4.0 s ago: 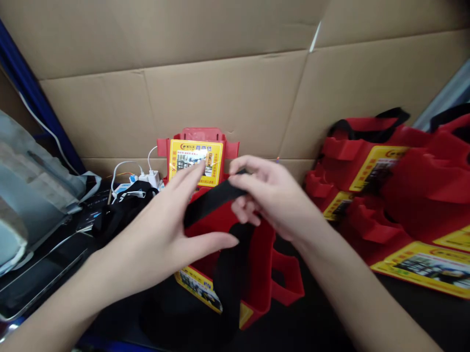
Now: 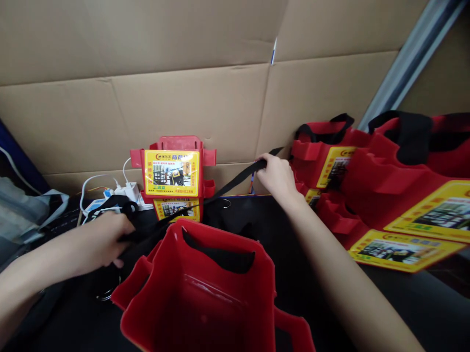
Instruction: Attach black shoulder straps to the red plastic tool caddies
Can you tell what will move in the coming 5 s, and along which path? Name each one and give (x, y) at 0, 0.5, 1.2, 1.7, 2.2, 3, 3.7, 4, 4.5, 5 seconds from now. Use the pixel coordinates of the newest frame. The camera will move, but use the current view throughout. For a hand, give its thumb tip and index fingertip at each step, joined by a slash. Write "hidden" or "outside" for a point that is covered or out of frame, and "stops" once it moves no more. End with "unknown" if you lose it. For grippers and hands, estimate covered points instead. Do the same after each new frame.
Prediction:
black shoulder strap: (228, 187) (210, 197) (148, 127) (203, 177) (209, 182) (209, 174) (203, 182) (214, 174) (212, 178) (210, 179)
pair of metal D-rings: (226, 204) hidden hidden (229, 187) (230, 171) (215, 168) (212, 175) (209, 174) (212, 183) (210, 180)
left hand: (129, 239)/(132, 256) (213, 164)/(212, 177) (157, 131)/(164, 139) (212, 184)/(202, 189) (203, 187)/(191, 190) (210, 169)/(217, 156) (210, 171)/(212, 170) (214, 179)/(199, 177) (216, 182)/(212, 176) (214, 179)/(210, 173)
right hand: (262, 168)/(256, 160) (219, 194)/(201, 193) (228, 195)/(232, 194) (217, 178)/(217, 177) (220, 176)/(225, 175) (219, 169)/(223, 170) (214, 176)/(215, 181) (220, 172)/(230, 179) (219, 178)/(221, 166) (219, 171)/(215, 169)

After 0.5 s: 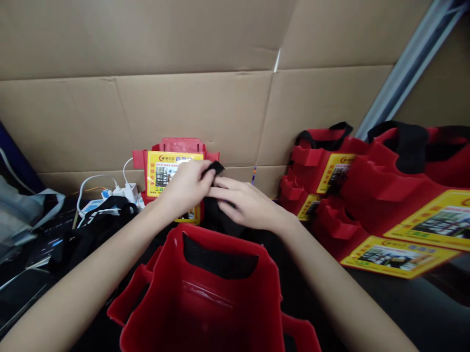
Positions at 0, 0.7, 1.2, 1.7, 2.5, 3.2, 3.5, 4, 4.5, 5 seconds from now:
black shoulder strap: (214, 200) (157, 129) (207, 180) (214, 186) (215, 178) (209, 185) (220, 178) (217, 182) (216, 183) (239, 169)
pair of metal D-rings: hidden hidden (236, 191) (237, 175) (223, 172) (219, 179) (215, 178) (218, 187) (217, 184) (214, 193)
left hand: (219, 168)/(217, 181) (165, 133)/(172, 142) (216, 187)/(206, 193) (207, 191)/(195, 194) (216, 173)/(223, 159) (216, 175)/(218, 173) (220, 183)/(204, 180) (221, 185)/(217, 180) (220, 182)/(215, 176) (212, 191)/(214, 188)
right hand: (224, 197)/(206, 196) (229, 199)/(233, 198) (223, 182)/(222, 181) (226, 180)/(230, 179) (226, 174)/(229, 174) (220, 180)/(220, 185) (226, 176)/(235, 183) (225, 182)/(227, 170) (225, 175)/(220, 172) (264, 147)/(271, 149)

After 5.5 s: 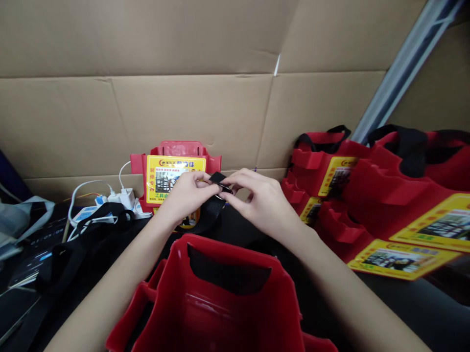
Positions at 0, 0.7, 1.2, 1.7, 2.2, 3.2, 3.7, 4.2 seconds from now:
black shoulder strap: (215, 186) (218, 180) (221, 176) (222, 186) (225, 194) (228, 178) (251, 184) (235, 179)
pair of metal D-rings: (222, 191) (219, 193) (222, 188) (212, 172) (221, 181) (229, 179) (265, 148) (229, 170)
left hand: (219, 191)/(219, 188) (218, 181)/(213, 186) (216, 174)/(213, 179) (201, 162)/(203, 161) (215, 165)/(215, 171) (231, 177)/(214, 171) (234, 224)/(239, 219) (211, 218)/(213, 143)
right hand: (224, 193)/(221, 189) (226, 195)/(220, 186) (222, 194)/(227, 195) (228, 195)/(227, 177) (229, 210)/(223, 201) (221, 188)/(232, 186) (264, 151)/(276, 164) (226, 179)/(221, 163)

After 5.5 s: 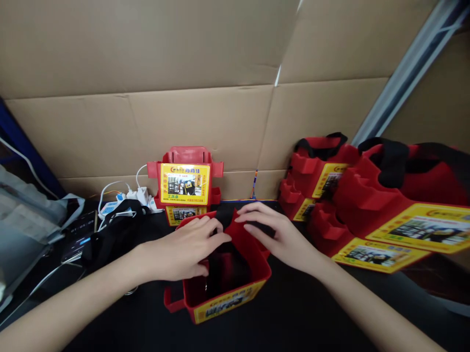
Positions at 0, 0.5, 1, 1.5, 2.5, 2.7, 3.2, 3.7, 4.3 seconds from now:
red plastic tool caddy with yellow label: (224, 269) (223, 264) (221, 263) (255, 210) (249, 196) stops
black shoulder strap: (222, 256) (183, 261) (210, 237) (245, 180) stops
red plastic tool caddy with yellow label: (185, 178) (185, 178) (185, 178) (185, 178) (185, 178) (185, 178) (189, 167) (238, 285) (207, 278)
left hand: (206, 262)/(230, 240) (166, 238)/(161, 230) (211, 276)/(207, 284) (174, 284)/(189, 285) (195, 275)/(206, 260) (181, 243)/(193, 235) (181, 180)/(172, 171) (215, 326)/(208, 323) (181, 218)/(187, 218)
right hand: (249, 225)/(236, 222) (235, 222)/(218, 213) (242, 302)/(225, 275) (270, 225)/(264, 223) (224, 275)/(210, 262) (224, 275)/(209, 263) (234, 259)/(223, 236) (279, 275)/(269, 239) (222, 208)/(213, 193)

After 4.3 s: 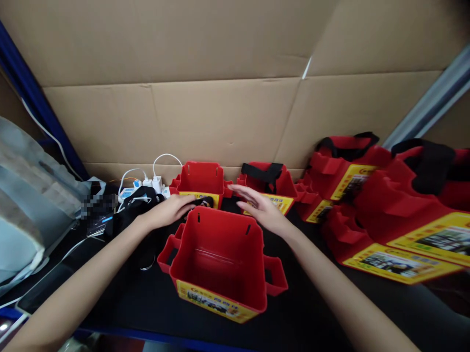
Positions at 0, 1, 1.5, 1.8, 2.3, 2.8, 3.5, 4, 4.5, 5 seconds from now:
black shoulder strap: (202, 202) (293, 171) (292, 186) (275, 194) (224, 188) (241, 190) (264, 180) (264, 186) (267, 200) (264, 201)
left hand: (195, 207)/(200, 207) (157, 192)/(152, 194) (146, 188)/(142, 187) (153, 175)/(151, 177) (211, 187)/(211, 185) (203, 197)/(198, 194) (264, 200)/(263, 202) (267, 202)/(265, 193) (262, 218)/(259, 201) (242, 228)/(254, 225)

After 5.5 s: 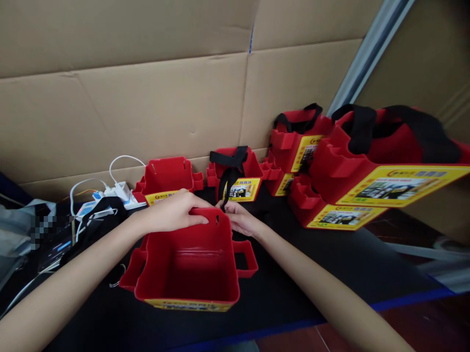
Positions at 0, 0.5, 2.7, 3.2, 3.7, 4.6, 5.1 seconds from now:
black shoulder strap: (226, 188) (228, 187) hidden (160, 283) (203, 283) (121, 268) (131, 231)
right hand: (221, 216)/(218, 210) (219, 216)/(217, 210) (227, 218)/(242, 230) (208, 226)/(206, 224) (218, 224)/(212, 225) (161, 218)/(153, 190) (151, 170)/(160, 178)

